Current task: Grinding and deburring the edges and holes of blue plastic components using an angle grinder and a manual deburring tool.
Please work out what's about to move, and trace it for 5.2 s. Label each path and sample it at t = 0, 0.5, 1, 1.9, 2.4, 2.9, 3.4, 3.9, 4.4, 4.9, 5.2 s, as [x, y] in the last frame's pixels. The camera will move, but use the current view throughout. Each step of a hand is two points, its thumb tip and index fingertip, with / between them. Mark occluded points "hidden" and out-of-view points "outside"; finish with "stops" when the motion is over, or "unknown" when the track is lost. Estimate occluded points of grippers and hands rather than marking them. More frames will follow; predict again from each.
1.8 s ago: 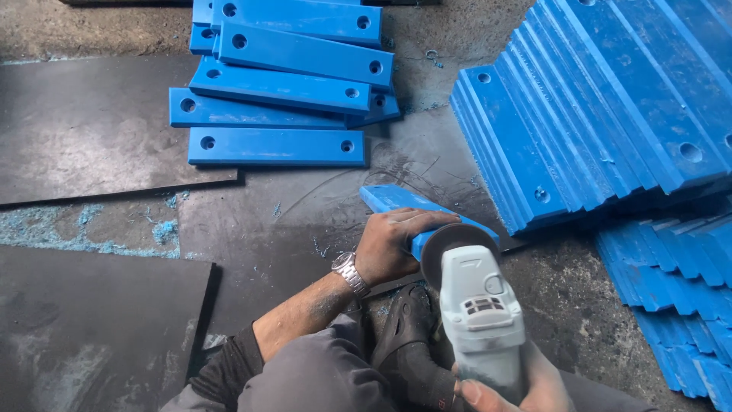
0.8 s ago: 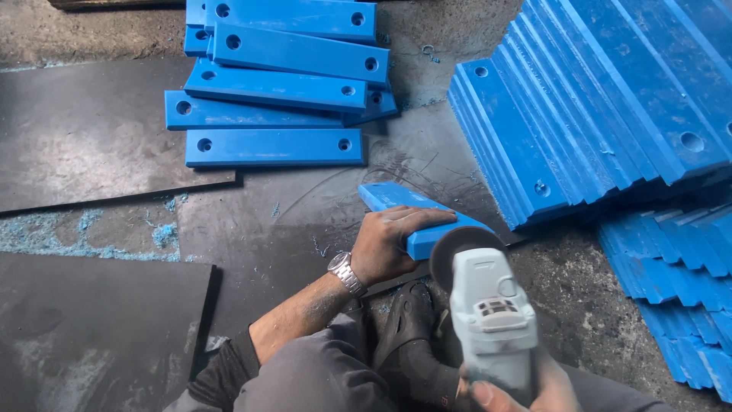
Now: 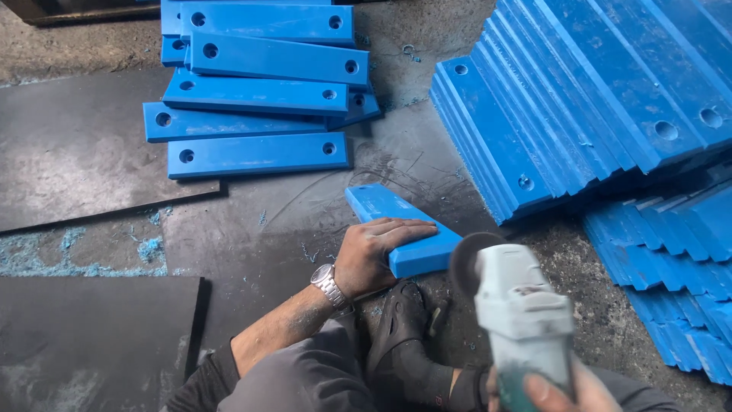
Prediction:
white and green angle grinder: [524, 323] [569, 315] [536, 257] [484, 224] [411, 238] [496, 228] [441, 237] [425, 245] [359, 264] [378, 256] [332, 271]
blue plastic plate with two holes: [400, 225] [395, 192] [339, 224] [367, 230] [366, 231] [373, 229] [389, 214] stops
left hand: [424, 263]/[435, 230] [367, 199]/[367, 176] [361, 223]/[365, 206] [332, 245]/[327, 235] [329, 244]/[329, 234] [340, 242]/[338, 234] [315, 250]/[313, 235] [311, 256]/[308, 239] [306, 263]/[307, 242] stops
right hand: [532, 385]/[511, 341] [558, 344]/[549, 320] [522, 260]/[523, 258] [468, 228]/[481, 223] [400, 247]/[421, 234] [477, 232]/[490, 228] [423, 245]/[441, 236] [407, 252]/[425, 246] [349, 275]/[368, 258] [362, 267]/[379, 252] [321, 286]/[341, 267]

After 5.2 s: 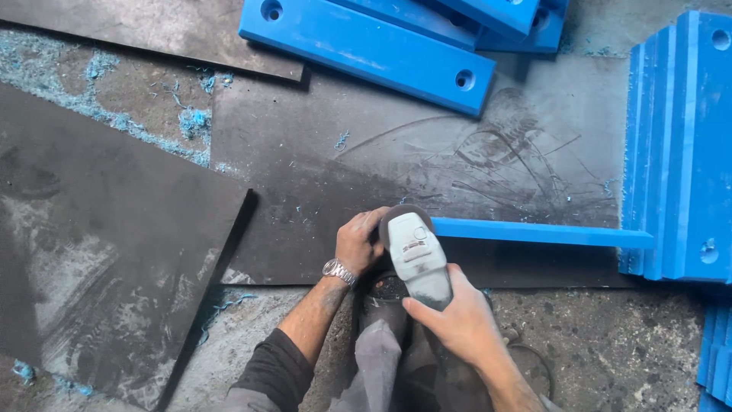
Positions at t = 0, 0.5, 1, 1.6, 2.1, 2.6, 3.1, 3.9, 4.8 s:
white and green angle grinder: [426, 280] [470, 299] [515, 310] [545, 312] [504, 302] [644, 332] [464, 312] [615, 320] [558, 320]
blue plastic plate with two holes: [520, 232] [516, 236] [518, 236] [525, 233] [459, 230] [468, 231] [527, 231] [508, 231] [458, 233]
left hand: [383, 233]/[389, 209] [383, 235]/[393, 211] [382, 234]/[397, 213] [408, 237]/[425, 215] [349, 243]/[372, 214] [362, 243]/[385, 215] [399, 255]/[417, 224] [396, 248]/[408, 223] [352, 251]/[365, 226]
right hand: [410, 302]/[436, 274] [456, 320]/[465, 289] [507, 317]/[509, 302] [531, 329]/[535, 302] [493, 321]/[500, 289] [630, 334]/[626, 322] [456, 342]/[469, 302] [599, 318]/[597, 310] [550, 326]/[549, 312]

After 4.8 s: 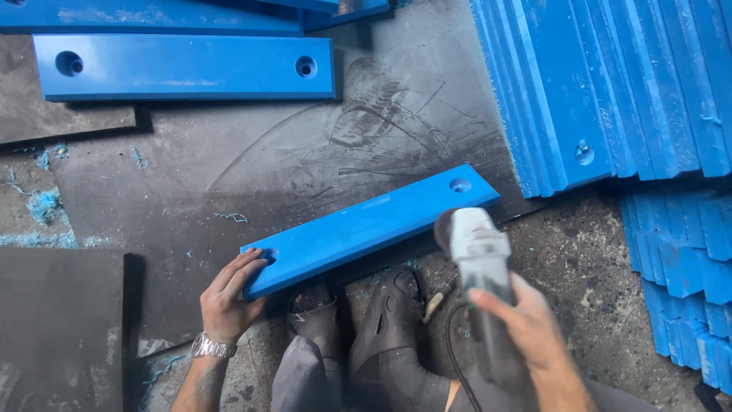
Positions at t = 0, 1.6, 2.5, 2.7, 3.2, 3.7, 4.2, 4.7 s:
white and green angle grinder: [484, 284] [640, 396] outside [645, 404] [547, 350] [530, 303] [530, 323] [581, 330]
blue plastic plate with two holes: [368, 229] [542, 396] [496, 359] [514, 368] [496, 351] [501, 359] [522, 346] [521, 343]
left hand: [265, 288]/[264, 260] outside/[605, 393] [501, 400]/[578, 381] [501, 390]/[588, 378] [506, 394]/[596, 376] [506, 402]/[592, 388] [512, 387]/[596, 357] [530, 400]/[607, 363]
right hand: [474, 295]/[477, 277] outside/[628, 393] outside outside/[625, 389] outside/[660, 350] [551, 330]/[561, 290] [656, 365]/[655, 318] outside/[712, 360]

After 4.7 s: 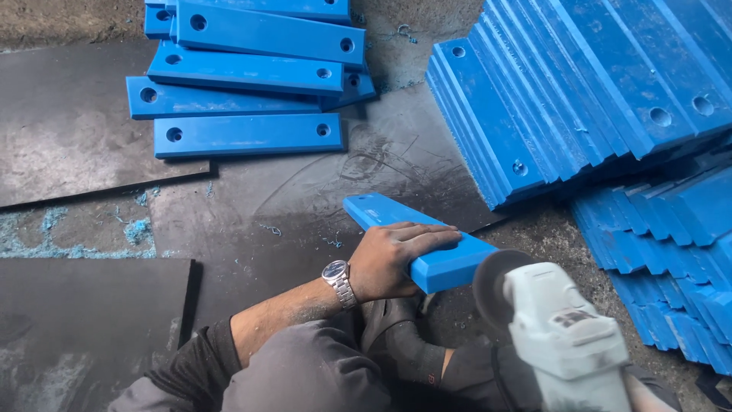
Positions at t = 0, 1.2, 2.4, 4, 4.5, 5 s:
white and green angle grinder: [563, 341] [493, 239] [479, 241] hidden hidden hidden
blue plastic plate with two holes: [419, 238] [308, 226] [345, 235] outside [261, 43] [261, 43]
left hand: [438, 285]/[458, 235] [315, 199]/[315, 185] [324, 247]/[315, 216] outside [366, 117]/[362, 108] [459, 192]/[463, 174]
right hand: [702, 394]/[685, 353] [482, 275]/[503, 231] [468, 273]/[489, 228] unknown

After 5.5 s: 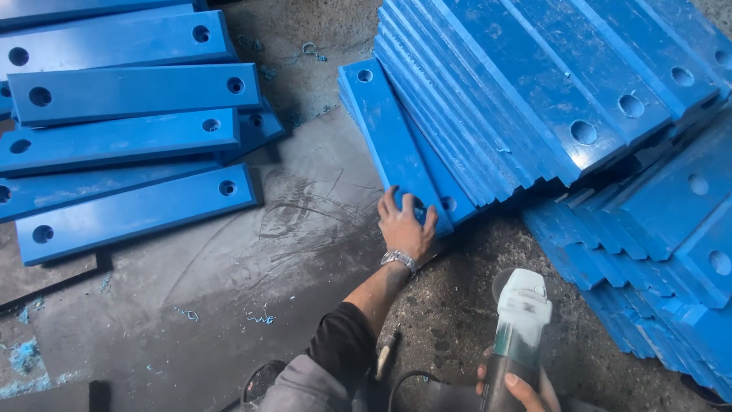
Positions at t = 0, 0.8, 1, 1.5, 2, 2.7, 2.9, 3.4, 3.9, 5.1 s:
white and green angle grinder: [517, 338] [515, 346] [514, 346] [508, 347] [480, 353] [441, 333] [418, 305] [403, 291] [392, 293] [391, 304]
blue plastic plate with two holes: [392, 145] [371, 168] [368, 165] [333, 187] [277, 274] [260, 299] [261, 298] [265, 303] [259, 302] [298, 287]
left hand: [438, 216]/[421, 203] [441, 236]/[389, 204] [423, 237]/[377, 210] [351, 230]/[320, 227] [205, 330]/[212, 292] [210, 331]/[218, 302] [226, 329]/[222, 303] [232, 333]/[229, 308] [229, 333]/[227, 309] [259, 328]/[259, 302]
right hand: [511, 380]/[498, 349] [505, 381]/[500, 348] [505, 385]/[497, 352] [499, 388]/[492, 359] [468, 407]/[466, 355] [427, 356]/[435, 335] [399, 319]/[415, 301] [385, 306]/[402, 288] [372, 309]/[393, 286] [372, 316]/[390, 297]

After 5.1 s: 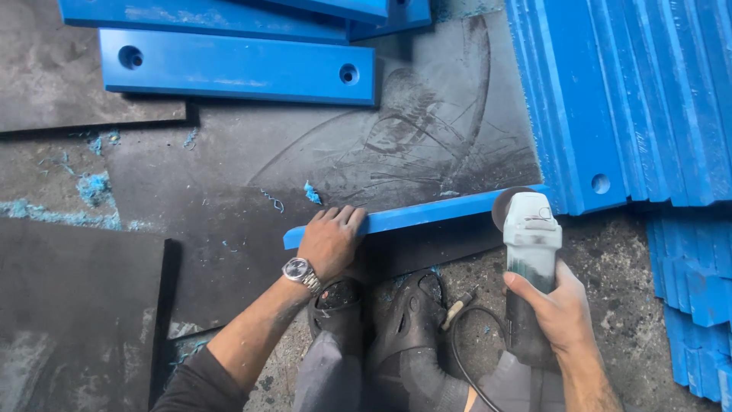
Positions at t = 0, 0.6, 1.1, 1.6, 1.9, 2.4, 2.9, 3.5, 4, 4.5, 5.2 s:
white and green angle grinder: [530, 267] [386, 283] [438, 279] [418, 276] [332, 287] [360, 286] [377, 286] [382, 292] [437, 276] [427, 276] [584, 303]
blue plastic plate with two holes: [417, 214] [418, 212] [416, 216] [414, 215] [415, 217] [412, 216] [410, 215] [418, 214] [417, 208] [380, 215] [334, 203]
left hand: [354, 242]/[358, 214] [297, 244]/[305, 221] [295, 245]/[304, 221] [290, 247]/[295, 223] [293, 248]/[294, 223] [292, 246]/[296, 221] [291, 244]/[296, 220] [294, 243]/[299, 219] [311, 248]/[314, 216] [270, 255]/[281, 225] [236, 245]/[208, 205]
right hand: [509, 275]/[521, 255] [375, 305]/[399, 264] [416, 294]/[435, 264] [393, 297]/[415, 262] [323, 320]/[343, 273] [343, 313]/[364, 269] [356, 313]/[376, 272] [369, 301]/[378, 282] [428, 292]/[432, 265] [421, 293]/[424, 266] [580, 304]/[571, 284]

